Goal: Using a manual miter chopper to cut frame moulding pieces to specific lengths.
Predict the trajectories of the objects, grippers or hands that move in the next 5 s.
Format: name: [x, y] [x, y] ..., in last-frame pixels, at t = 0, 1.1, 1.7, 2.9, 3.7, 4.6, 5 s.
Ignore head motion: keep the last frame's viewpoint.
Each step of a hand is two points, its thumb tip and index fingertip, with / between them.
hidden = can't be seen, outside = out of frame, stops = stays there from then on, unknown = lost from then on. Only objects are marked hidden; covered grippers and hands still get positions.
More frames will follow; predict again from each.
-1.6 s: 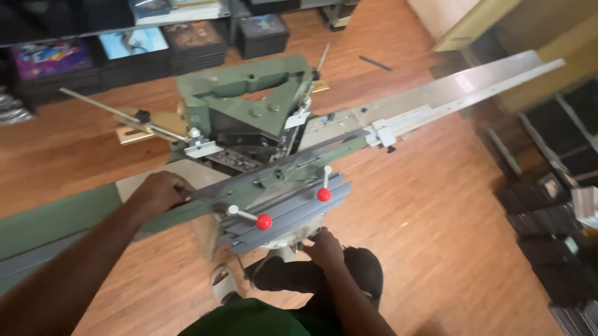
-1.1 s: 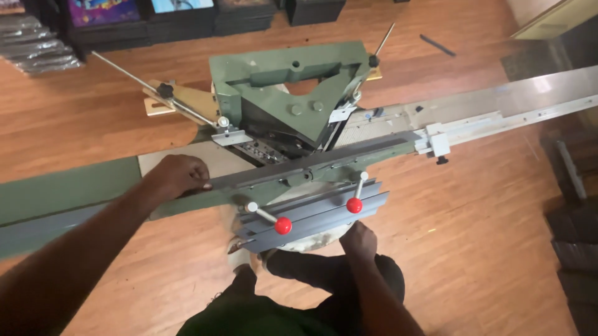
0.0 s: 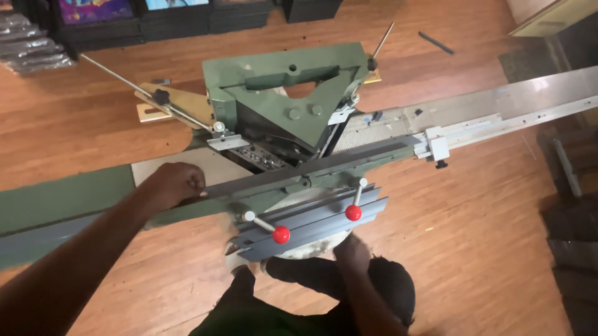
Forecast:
blade advance lever with red knob: [349, 245] [363, 228] [360, 233] [349, 243] [379, 209] [375, 202] [374, 204]
right hand: [337, 235]/[342, 234] [353, 222]/[354, 220] [350, 223]/[355, 220] [342, 234]/[345, 233] [356, 201]/[363, 191] [351, 199]/[357, 192] [350, 199]/[354, 191]

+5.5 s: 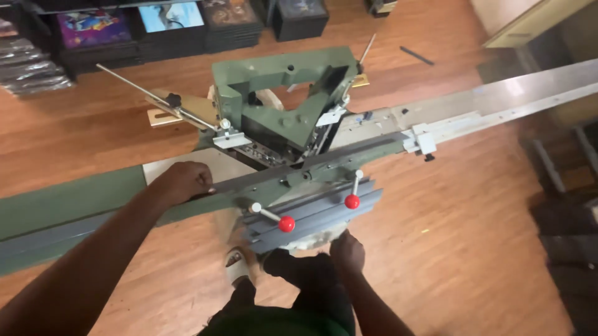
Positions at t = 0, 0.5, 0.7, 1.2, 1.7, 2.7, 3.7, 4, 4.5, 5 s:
long grey moulding strip: [215, 189] [203, 199] [196, 194] [213, 182] [253, 177] [240, 189] [246, 187] stops
short mitred grey moulding piece: [357, 147] [362, 157] [363, 151] [401, 129] [323, 226] [315, 213] stops
blade advance lever with red knob: [345, 245] [361, 241] [361, 241] [361, 241] [355, 247] [344, 258] [355, 236] [355, 234] [362, 227] [361, 230]
left hand: [213, 191]/[206, 186] [193, 201]/[192, 198] [183, 195]/[187, 191] [204, 184]/[207, 179] [251, 172]/[254, 165] [205, 198]/[205, 195] [206, 201]/[201, 196] stops
right hand: [338, 236]/[340, 234] [399, 148]/[399, 146] [394, 148]/[383, 146] [423, 142]/[428, 142] [333, 219]/[329, 222] [337, 252]/[353, 243] [344, 232]/[348, 232] [340, 229]/[346, 231] [343, 221]/[350, 215] [346, 221]/[353, 220]

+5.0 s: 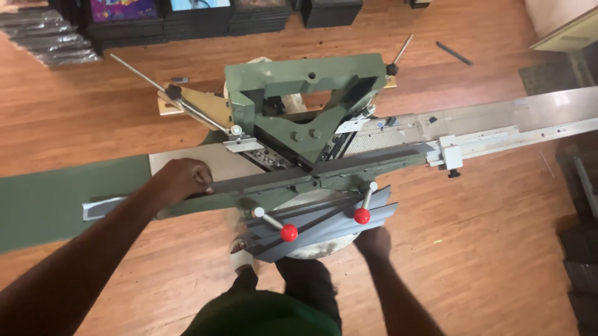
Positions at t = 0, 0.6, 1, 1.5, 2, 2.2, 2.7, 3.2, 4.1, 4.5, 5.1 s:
long grey moulding strip: [254, 181] [249, 182] [209, 187] [211, 187] [213, 191] [213, 188] [248, 175] [296, 165] [333, 163] [337, 163] [343, 157]
short mitred grey moulding piece: hidden hidden [377, 157] [377, 157] [372, 161] [376, 158] [427, 142] [342, 230] [328, 227] stops
blade advance lever with red knob: [371, 239] [384, 225] [389, 221] [347, 263] [360, 267] [360, 267] [360, 267] [357, 267] [354, 268] [351, 268] [353, 260]
left hand: [211, 191]/[206, 186] [210, 191]/[205, 185] [210, 190]/[207, 184] [215, 189]/[211, 183] [217, 194]/[215, 186] [211, 189]/[211, 183] [241, 175]/[242, 171] [254, 161]/[251, 161] [261, 175]/[270, 171] [267, 172]/[276, 169] [277, 166]/[283, 162]
right hand: [356, 226]/[363, 225] [361, 213]/[368, 204] [362, 214]/[370, 205] [340, 251]/[343, 249] [417, 158]/[416, 153] [400, 153]/[394, 142] [457, 154]/[459, 154] [349, 235]/[345, 236] [365, 256]/[361, 256] [363, 262]/[358, 263] [360, 261]/[357, 261]

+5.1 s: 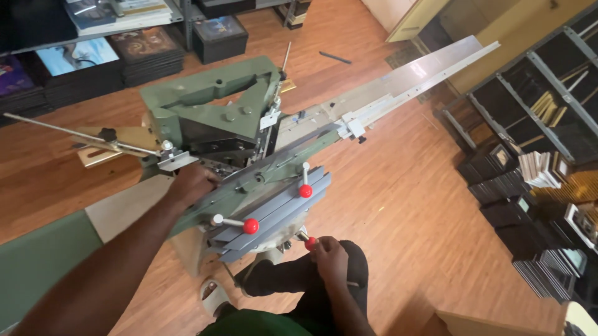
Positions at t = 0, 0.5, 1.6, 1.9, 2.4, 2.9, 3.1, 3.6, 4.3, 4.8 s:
long grey moulding strip: [273, 160] [290, 166] [287, 162] [284, 164] [283, 167] [282, 167] [280, 167] [278, 169] [286, 172] [284, 167]
blade advance lever with red knob: [311, 244] [315, 246] [313, 251] [310, 250] [309, 251] [299, 263] [304, 262] [314, 239] [320, 245] [324, 227]
left hand: [215, 187]/[219, 183] [296, 127]/[302, 128] [307, 148]/[319, 143] [305, 151]/[318, 143] [306, 154]/[320, 146] [306, 153]/[320, 144] [303, 148]/[314, 142] stops
right hand: [317, 241]/[315, 243] [300, 246]/[313, 234] [303, 248]/[305, 247] [300, 247]/[304, 248] [299, 244]/[302, 247] [295, 257]/[295, 255] [294, 254]/[297, 256] [304, 235]/[306, 234] [310, 235]/[312, 241] [311, 223]/[312, 222]

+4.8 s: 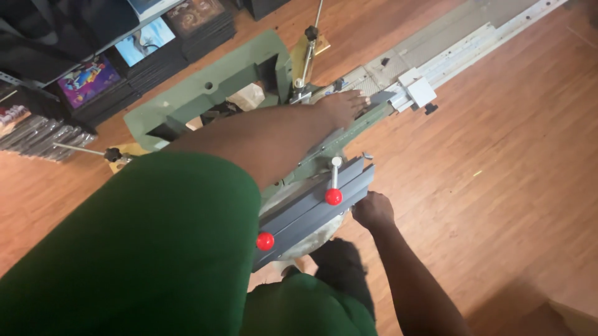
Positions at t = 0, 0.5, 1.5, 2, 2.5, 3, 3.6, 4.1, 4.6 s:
long grey moulding strip: [329, 137] [329, 134] [326, 134] [326, 134] [318, 131] [314, 127] [317, 134] [310, 127] [334, 117]
blade advance lever with red knob: [371, 207] [357, 229] [356, 227] [374, 184] [368, 177] [365, 173] [367, 177] [349, 182] [356, 179]
left hand: [348, 117]/[363, 104] [345, 116]/[361, 104] [346, 115]/[360, 105] [340, 121]/[356, 106] [339, 114]/[354, 103] [335, 112]/[349, 100] [336, 115]/[351, 103] [332, 118]/[344, 104] [358, 91]/[354, 82]
right hand: [355, 202]/[358, 200] [347, 221]/[349, 224] [346, 223]/[348, 223] [351, 183]/[355, 178] [345, 177]/[348, 173] [345, 175]/[348, 172] [344, 178]/[347, 175] [341, 183]/[340, 180] [354, 178]/[355, 179]

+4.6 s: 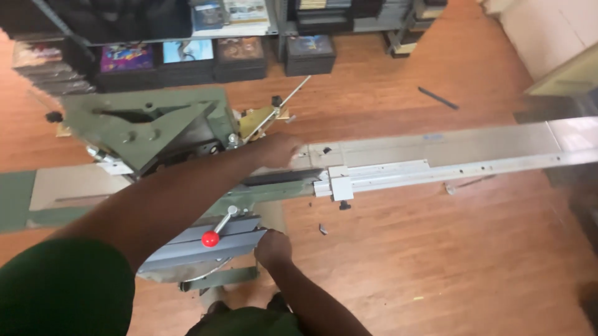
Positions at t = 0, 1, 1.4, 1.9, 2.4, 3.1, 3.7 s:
long grey moulding strip: [262, 178] [255, 220] [147, 306] [141, 317] [149, 307] outside outside
bundle of cut grey moulding pieces: [192, 245] [192, 245] [192, 245] [140, 243] [150, 242] [177, 320] outside
blade advance lever with red knob: [271, 245] [247, 256] [231, 263] stops
left hand: [291, 164]/[292, 155] [234, 205]/[239, 192] [69, 322]/[84, 307] [65, 321]/[90, 302] [95, 261]/[113, 264] outside/[91, 288] outside
right hand: [263, 243]/[266, 245] [288, 223]/[288, 215] [185, 236]/[193, 225] [99, 302]/[75, 237] [74, 302]/[96, 246] outside/[128, 324] outside

